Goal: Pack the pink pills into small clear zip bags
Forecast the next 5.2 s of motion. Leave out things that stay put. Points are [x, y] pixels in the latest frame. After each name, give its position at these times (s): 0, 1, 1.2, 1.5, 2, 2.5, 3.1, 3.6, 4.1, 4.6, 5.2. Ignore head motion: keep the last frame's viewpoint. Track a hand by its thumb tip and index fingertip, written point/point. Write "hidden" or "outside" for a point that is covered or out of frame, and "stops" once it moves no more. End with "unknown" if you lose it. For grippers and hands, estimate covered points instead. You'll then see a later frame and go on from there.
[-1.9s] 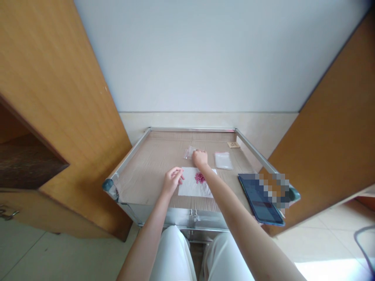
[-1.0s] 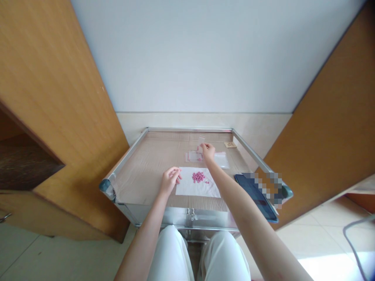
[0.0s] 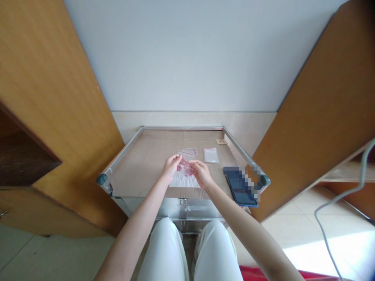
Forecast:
left hand: [182, 156]/[183, 158] [185, 167]/[184, 171] [187, 171]/[186, 163] [190, 177]/[186, 161] [192, 181]/[188, 161] [191, 179]/[187, 164] [192, 181]/[187, 166] [191, 178]/[185, 163] [191, 175]/[185, 165] [190, 173]/[185, 161] [189, 170]/[186, 161]
right hand: [191, 163]/[190, 163] [190, 168]/[190, 170] [190, 169]/[190, 170] [190, 170]/[191, 170] [190, 170]/[191, 167] [189, 173]/[186, 173] [187, 173]/[189, 177] [187, 169]/[189, 172] [186, 167]/[186, 170] [188, 164]/[187, 166] [185, 167]/[184, 169]

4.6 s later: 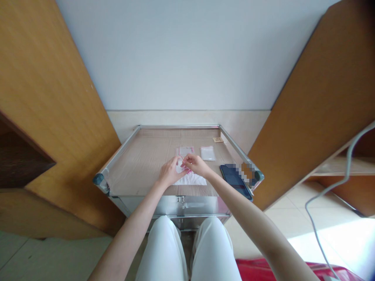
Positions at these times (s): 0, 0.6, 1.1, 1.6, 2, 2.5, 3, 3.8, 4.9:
left hand: [187, 170]/[182, 160] [186, 168]/[182, 159] [188, 171]/[183, 158] [187, 170]/[182, 159] [185, 169]/[182, 159] [182, 174]/[181, 163] [182, 174]/[182, 163] [183, 175]/[184, 166] [179, 175]/[184, 166]
right hand: [184, 162]/[184, 164] [181, 165]/[180, 167] [186, 165]/[178, 164] [183, 164]/[179, 162] [190, 157]/[187, 159] [193, 157]/[189, 158] [187, 164]/[183, 162] [190, 166]/[184, 163] [190, 166]/[183, 164]

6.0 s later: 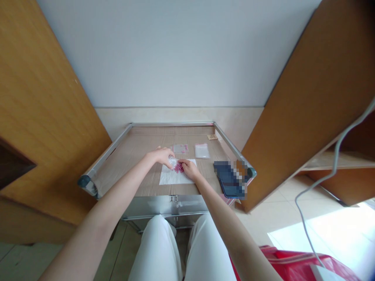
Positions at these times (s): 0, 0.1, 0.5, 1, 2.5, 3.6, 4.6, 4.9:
small clear zip bag: [173, 163] [173, 162] [172, 157] [174, 163] [175, 170] [176, 168] [180, 165] [179, 165]
left hand: [173, 170]/[175, 159] [174, 168]/[176, 158] [168, 152]/[178, 155] [168, 153]/[183, 157] [178, 165]/[178, 167] [174, 164]/[172, 168] [173, 165]/[177, 165] [173, 163]/[176, 163]
right hand: [183, 164]/[177, 162] [184, 164]/[178, 162] [186, 158]/[182, 155] [181, 155]/[181, 157] [179, 164]/[180, 168] [184, 164]/[185, 166] [188, 158]/[190, 161] [186, 159]/[185, 161]

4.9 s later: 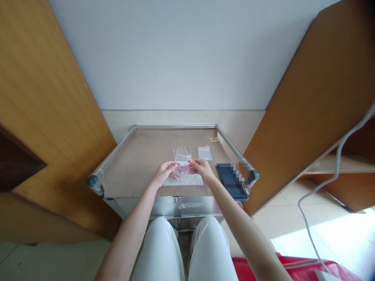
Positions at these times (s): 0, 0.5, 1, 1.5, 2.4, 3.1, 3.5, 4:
small clear zip bag: [183, 166] [203, 149] [204, 152] stops
small clear zip bag: [183, 151] [183, 151] [183, 151] [183, 151] [181, 150] [183, 145] [188, 145] [178, 158]
left hand: [178, 165]/[180, 165] [165, 162]/[166, 163] [167, 164]/[168, 166] [167, 164]/[168, 166] unknown
right hand: [190, 161]/[189, 163] [207, 147]/[207, 148] [209, 149]/[209, 151] [212, 150]/[212, 148] [183, 154]/[182, 155] [190, 144]/[189, 144] [189, 144]/[188, 144] [183, 157]/[182, 157]

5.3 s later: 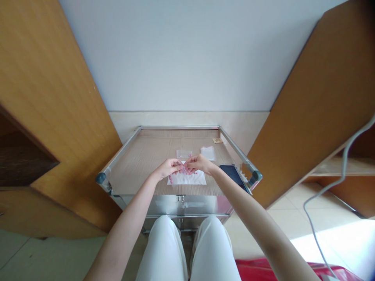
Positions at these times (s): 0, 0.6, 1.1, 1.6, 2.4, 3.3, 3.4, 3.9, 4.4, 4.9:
left hand: [183, 168]/[183, 169] [181, 161]/[177, 166] [183, 158]/[185, 157] [182, 159]/[182, 163] [181, 157]/[180, 162] [182, 155]/[186, 157] [181, 155]/[185, 158] [186, 164]/[185, 152] [190, 175]/[188, 159] [187, 173]/[186, 158]
right hand: [185, 166]/[184, 167] [184, 164]/[184, 164] [184, 163]/[184, 162] [185, 161]/[186, 161] [187, 158]/[187, 157] [187, 159]/[184, 162] [187, 160]/[184, 164] [184, 167]/[187, 168] [186, 171]/[181, 168] [187, 164]/[183, 165]

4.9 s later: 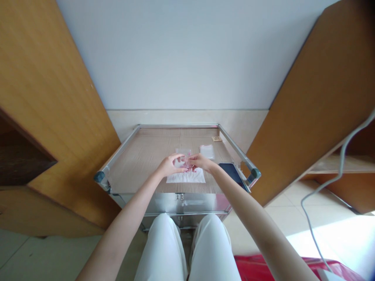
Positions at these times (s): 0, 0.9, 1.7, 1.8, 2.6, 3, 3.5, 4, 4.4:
left hand: [186, 171]/[185, 156] [175, 174]/[175, 162] [180, 173]/[182, 162] [181, 174]/[182, 162] [181, 172]/[184, 165] [180, 172]/[183, 164] stops
right hand: [186, 162]/[182, 163] [192, 158]/[189, 157] [188, 162]/[185, 160] [188, 162]/[185, 160] [191, 164]/[185, 160] [190, 166]/[183, 161] stops

